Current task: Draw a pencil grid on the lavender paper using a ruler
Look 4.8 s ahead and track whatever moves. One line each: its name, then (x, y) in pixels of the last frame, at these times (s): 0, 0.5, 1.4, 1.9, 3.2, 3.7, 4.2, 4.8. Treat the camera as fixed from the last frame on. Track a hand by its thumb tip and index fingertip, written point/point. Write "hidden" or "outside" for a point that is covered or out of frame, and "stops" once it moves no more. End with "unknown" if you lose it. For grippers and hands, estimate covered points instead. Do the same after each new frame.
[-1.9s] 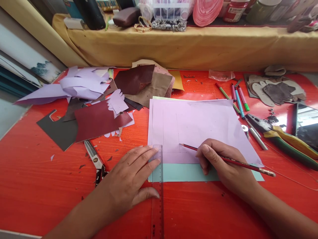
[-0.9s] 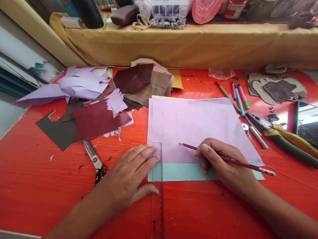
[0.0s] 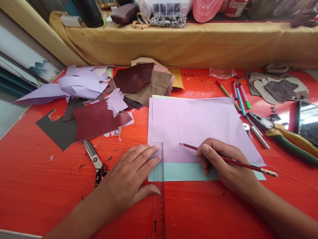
red pencil: (228, 159) (228, 159) (228, 159) (228, 159) (228, 160) (228, 158) (232, 161) (208, 156)
right hand: (199, 143)/(200, 161) (200, 143)/(201, 161) (200, 144)/(199, 160) (200, 144)/(200, 161) (200, 143)/(201, 162) (200, 142)/(200, 161) (200, 144)/(201, 163) (183, 142)/(183, 159)

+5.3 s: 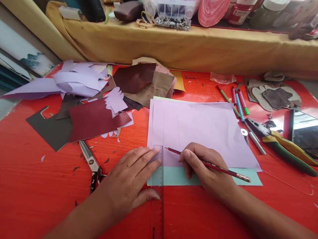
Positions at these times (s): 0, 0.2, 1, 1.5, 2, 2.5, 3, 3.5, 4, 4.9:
clear plastic ruler: (158, 191) (158, 191) (158, 191) (158, 191) (158, 191) (158, 191) (158, 193) (174, 191) (177, 182) (194, 157)
red pencil: (206, 163) (205, 164) (203, 163) (203, 163) (203, 164) (202, 164) (212, 160) (234, 147) (245, 156) (242, 150)
left hand: (161, 191)/(160, 162) (162, 191)/(160, 162) (162, 192)/(160, 162) (161, 190)/(160, 162) (161, 190)/(160, 162) (162, 192)/(160, 162) (160, 193)/(160, 162) (165, 191)/(162, 160) (164, 168)/(166, 156) (167, 155)/(163, 155)
right hand: (182, 149)/(181, 166) (181, 150)/(181, 165) (178, 149)/(182, 166) (178, 148)/(181, 166) (178, 149)/(182, 166) (178, 149)/(183, 167) (191, 144)/(188, 161) (217, 127)/(206, 146) (225, 136)/(212, 153) (227, 133)/(216, 149)

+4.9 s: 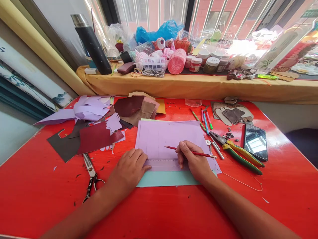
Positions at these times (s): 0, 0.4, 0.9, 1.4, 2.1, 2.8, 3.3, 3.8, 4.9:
clear plastic ruler: (169, 163) (166, 162) (160, 159) stops
red pencil: (190, 152) (191, 153) (192, 151) (192, 156) stops
left hand: (148, 162)/(145, 163) (148, 172)/(153, 164) (149, 176)/(151, 163) (152, 178)/(154, 164) stops
right hand: (178, 141)/(177, 153) (178, 141)/(177, 154) (179, 139)/(178, 153) (178, 143)/(177, 157) (176, 147)/(176, 161) stops

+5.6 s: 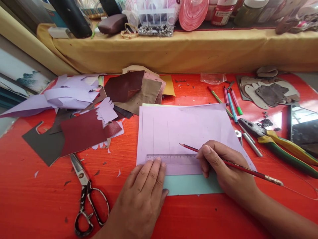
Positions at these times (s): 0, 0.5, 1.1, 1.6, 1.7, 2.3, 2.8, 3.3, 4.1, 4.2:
red pencil: (229, 164) (229, 162) (230, 161) (230, 163) (230, 163) (230, 165) (229, 166) (226, 167) (225, 169) (225, 170)
left hand: (165, 187)/(166, 165) (166, 187)/(165, 165) (166, 187)/(166, 165) (166, 187)/(166, 164) (166, 186)/(166, 165) (165, 188)/(166, 165) (163, 186)/(163, 166) (156, 175)/(164, 167) (162, 181)/(164, 169) (163, 181)/(165, 166)
right hand: (201, 146)/(199, 163) (202, 143)/(199, 161) (201, 143)/(199, 160) (201, 143)/(199, 161) (201, 144)/(199, 162) (201, 146)/(199, 163) (200, 148)/(199, 164) (200, 150)/(198, 165) (199, 152)/(197, 165) (199, 152)/(197, 165)

